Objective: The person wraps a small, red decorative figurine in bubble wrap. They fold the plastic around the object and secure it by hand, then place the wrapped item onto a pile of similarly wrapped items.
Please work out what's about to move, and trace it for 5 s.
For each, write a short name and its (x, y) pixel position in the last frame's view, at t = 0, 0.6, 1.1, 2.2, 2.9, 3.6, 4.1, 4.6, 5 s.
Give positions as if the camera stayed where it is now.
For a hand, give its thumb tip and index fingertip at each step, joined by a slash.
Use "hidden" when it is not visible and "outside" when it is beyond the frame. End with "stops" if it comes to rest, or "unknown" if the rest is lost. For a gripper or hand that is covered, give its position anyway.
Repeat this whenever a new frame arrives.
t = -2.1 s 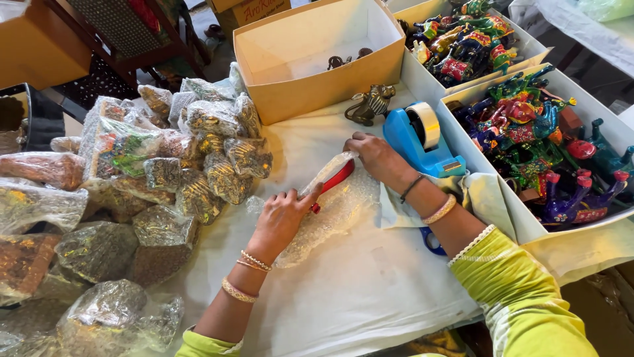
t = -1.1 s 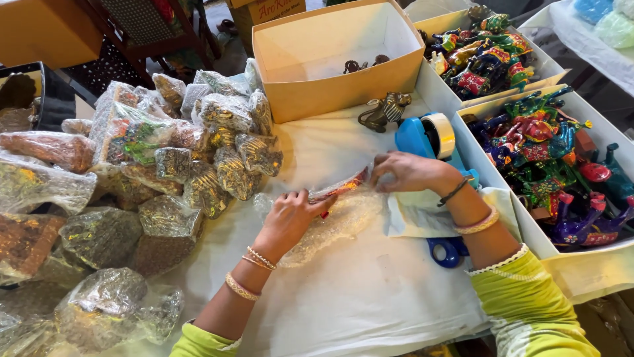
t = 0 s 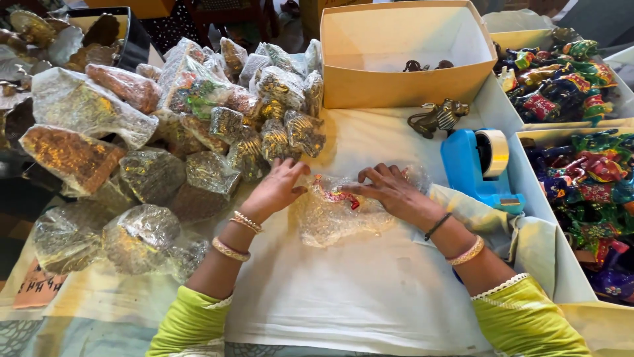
red peacock figurine: (353, 194) (352, 195) (354, 193) (350, 184) (364, 187) (351, 192) (352, 187) (349, 187) (366, 180)
clear bubble wrap sheet: (349, 212) (348, 214) (362, 210) (348, 212) (353, 201) (351, 214) (349, 204) (349, 201) (351, 197)
left hand: (306, 193)/(307, 170) (324, 197)/(332, 188) (333, 211)/(339, 195) (325, 195)/(317, 166) (321, 197)/(321, 180) (326, 201)/(326, 192) (318, 196)/(328, 186) (325, 193)/(332, 182) (323, 197)/(334, 183)
right hand: (382, 194)/(342, 188) (383, 193)/(342, 187) (373, 199)/(346, 189) (349, 166)/(350, 165) (333, 222)/(330, 210) (349, 187)/(343, 175) (349, 176)/(351, 166) (346, 179)/(345, 173) (345, 183)/(344, 175)

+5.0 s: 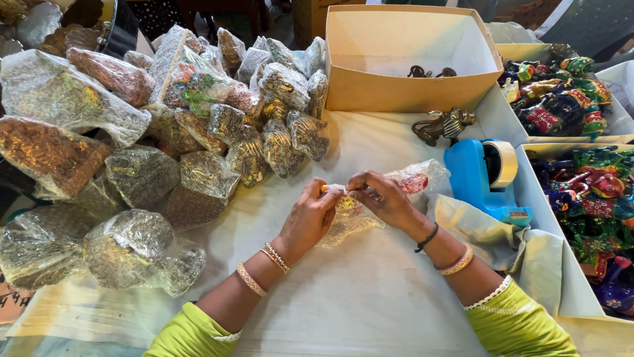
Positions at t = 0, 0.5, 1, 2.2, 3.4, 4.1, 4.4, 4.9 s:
left hand: (331, 205)/(343, 191) (335, 199)/(335, 178) (329, 202)/(333, 187) (334, 203)/(335, 197) (330, 202)/(326, 197) (330, 202)/(326, 196) (333, 204)/(332, 197) (341, 205)/(339, 187)
right hand: (354, 192)/(353, 184) (349, 196)/(348, 179) (345, 207)/(343, 201) (345, 205)/(348, 196) (341, 207)/(341, 198) (341, 207)/(341, 196) (353, 184)/(346, 176) (349, 208)/(349, 185)

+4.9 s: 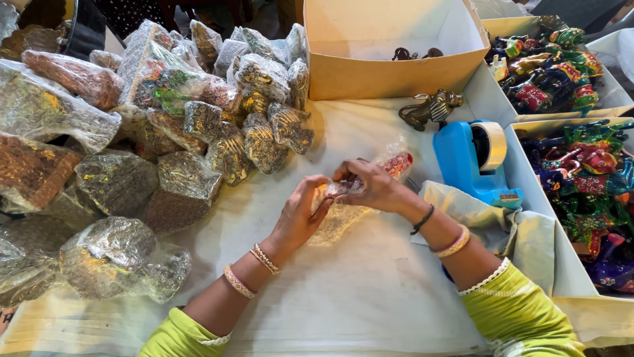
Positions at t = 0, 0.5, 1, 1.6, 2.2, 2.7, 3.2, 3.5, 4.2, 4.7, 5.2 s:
left hand: (330, 199)/(326, 181) (335, 199)/(330, 188) (329, 200)/(331, 191) (330, 198)/(324, 189) (327, 201)/(330, 190) (326, 201)/(329, 190) (326, 199)/(326, 192) (327, 197)/(326, 191) (325, 199)/(325, 190) (329, 195)/(314, 177) (311, 196)/(303, 187)
right hand: (338, 201)/(338, 178) (343, 195)/(345, 187) (342, 186)/(345, 181) (345, 191)/(344, 183) (343, 184)/(345, 176) (339, 186)/(341, 178) (337, 187)/(339, 178) (337, 185)/(338, 176) (341, 195)/(338, 189) (333, 196)/(328, 183) (333, 191)/(333, 180)

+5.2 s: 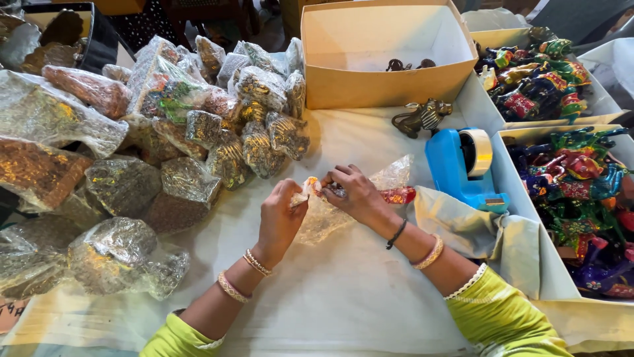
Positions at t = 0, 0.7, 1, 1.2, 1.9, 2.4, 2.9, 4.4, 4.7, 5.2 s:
clear bubble wrap sheet: (341, 206) (338, 209) (339, 209) (342, 208) (354, 203) (356, 204) (351, 206) (355, 203) (362, 202) (360, 200)
left hand: (304, 199)/(296, 191) (301, 193)/(298, 192) (307, 200)/(304, 204) (313, 204)/(308, 203) (339, 234)/(324, 204) (336, 234)/(320, 198) (322, 193)/(316, 186) (340, 193)/(328, 186) stops
right hand: (325, 195)/(326, 184) (324, 197)/(324, 188) (323, 196)/(324, 188) (323, 196)/(326, 187) (326, 193)/(327, 186) (325, 191)/(327, 189) (327, 188)/(327, 184) (353, 193)/(357, 184) (359, 187)/(359, 184) (359, 189)/(358, 182)

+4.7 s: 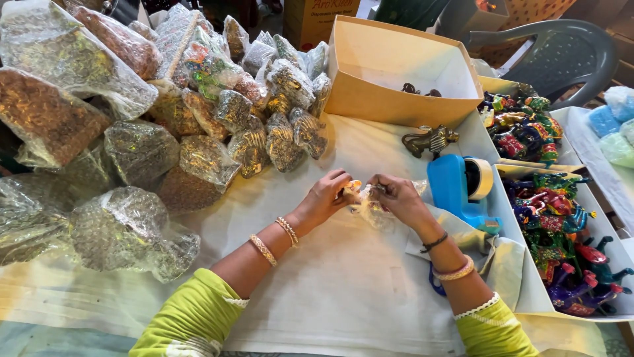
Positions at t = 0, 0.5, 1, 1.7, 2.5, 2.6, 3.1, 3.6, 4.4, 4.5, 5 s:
left hand: (360, 200)/(349, 186) (362, 198)/(350, 183) (361, 196)/(350, 185) (359, 196)/(351, 185) (358, 197)/(351, 186) (358, 198)/(351, 187) (358, 200)/(351, 189) (354, 204)/(358, 186) (354, 208)/(362, 190) (354, 208)/(360, 189) (347, 207)/(355, 186)
right hand: (371, 192)/(370, 189) (377, 193)/(378, 187) (392, 190)/(399, 190) (375, 202)/(378, 197) (364, 203)/(370, 185) (369, 196)/(373, 188) (374, 191)/(372, 189) (361, 187)/(362, 181) (371, 181)/(366, 181) (371, 181)/(371, 176) (362, 210)/(366, 190)

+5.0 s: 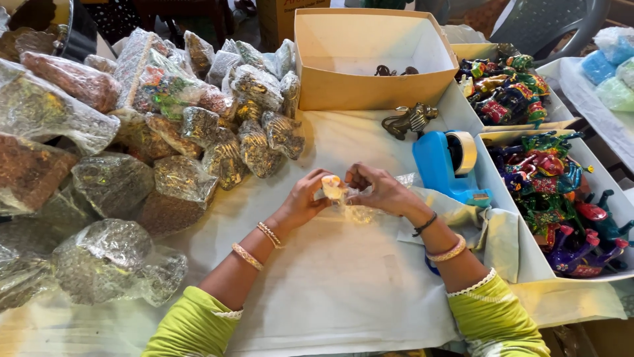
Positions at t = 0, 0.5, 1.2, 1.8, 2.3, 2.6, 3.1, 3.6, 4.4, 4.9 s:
clear bubble wrap sheet: (359, 206) (347, 203) (348, 206) (347, 197) stops
left hand: (334, 202)/(337, 180) (326, 190)/(324, 163) (326, 192)/(332, 172) (327, 185)/(327, 167) (332, 182)/(329, 158) (333, 182)/(330, 158) (331, 182)/(329, 169) stops
right hand: (347, 203)/(349, 182) (335, 194)/(342, 175) (342, 186)/(333, 174) (342, 180)/(340, 173) (341, 180)/(344, 169) (340, 179)/(344, 170) (339, 178)/(341, 175) stops

